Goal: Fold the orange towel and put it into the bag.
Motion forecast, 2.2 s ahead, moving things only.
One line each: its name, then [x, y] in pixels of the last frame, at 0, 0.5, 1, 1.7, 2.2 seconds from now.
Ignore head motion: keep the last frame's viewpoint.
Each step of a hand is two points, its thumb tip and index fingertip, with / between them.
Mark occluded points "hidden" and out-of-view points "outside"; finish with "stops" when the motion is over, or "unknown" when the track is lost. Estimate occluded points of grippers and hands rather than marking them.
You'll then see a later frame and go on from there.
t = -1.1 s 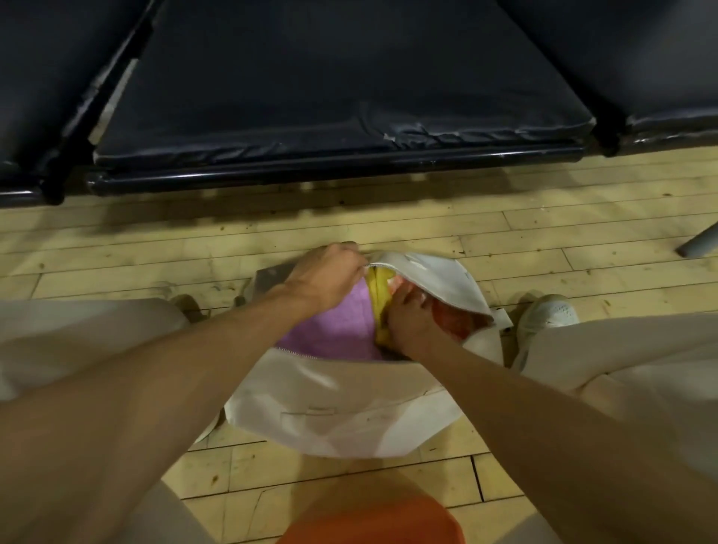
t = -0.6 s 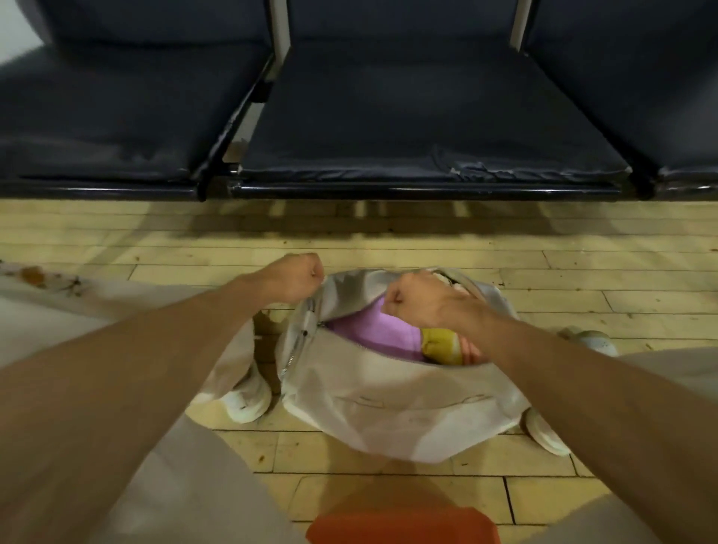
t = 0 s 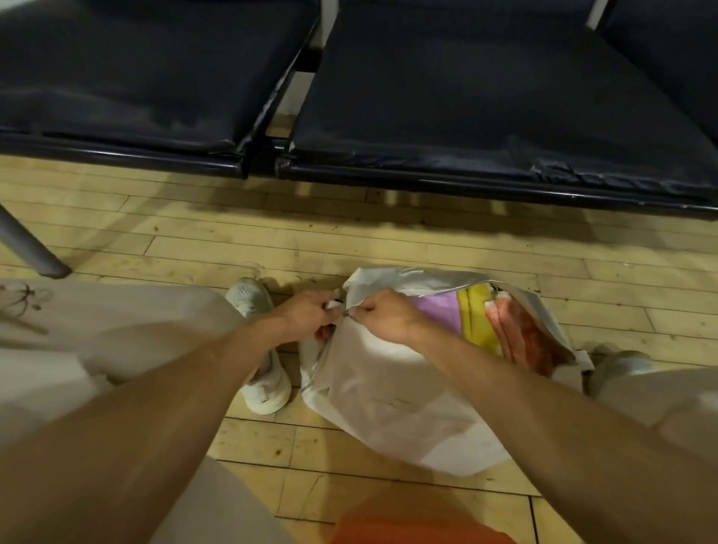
white zippered bag: [426, 370] [431, 387] [450, 382] [457, 370] [442, 366]
left hand: [344, 307]/[340, 318] [340, 289]/[324, 306] [339, 285]/[333, 282] [400, 301]/[396, 295] [481, 322]/[480, 312]
right hand: [350, 309]/[363, 324] [370, 288]/[379, 301] [478, 317]/[483, 329] [567, 311]/[578, 325] [581, 310]/[583, 315]

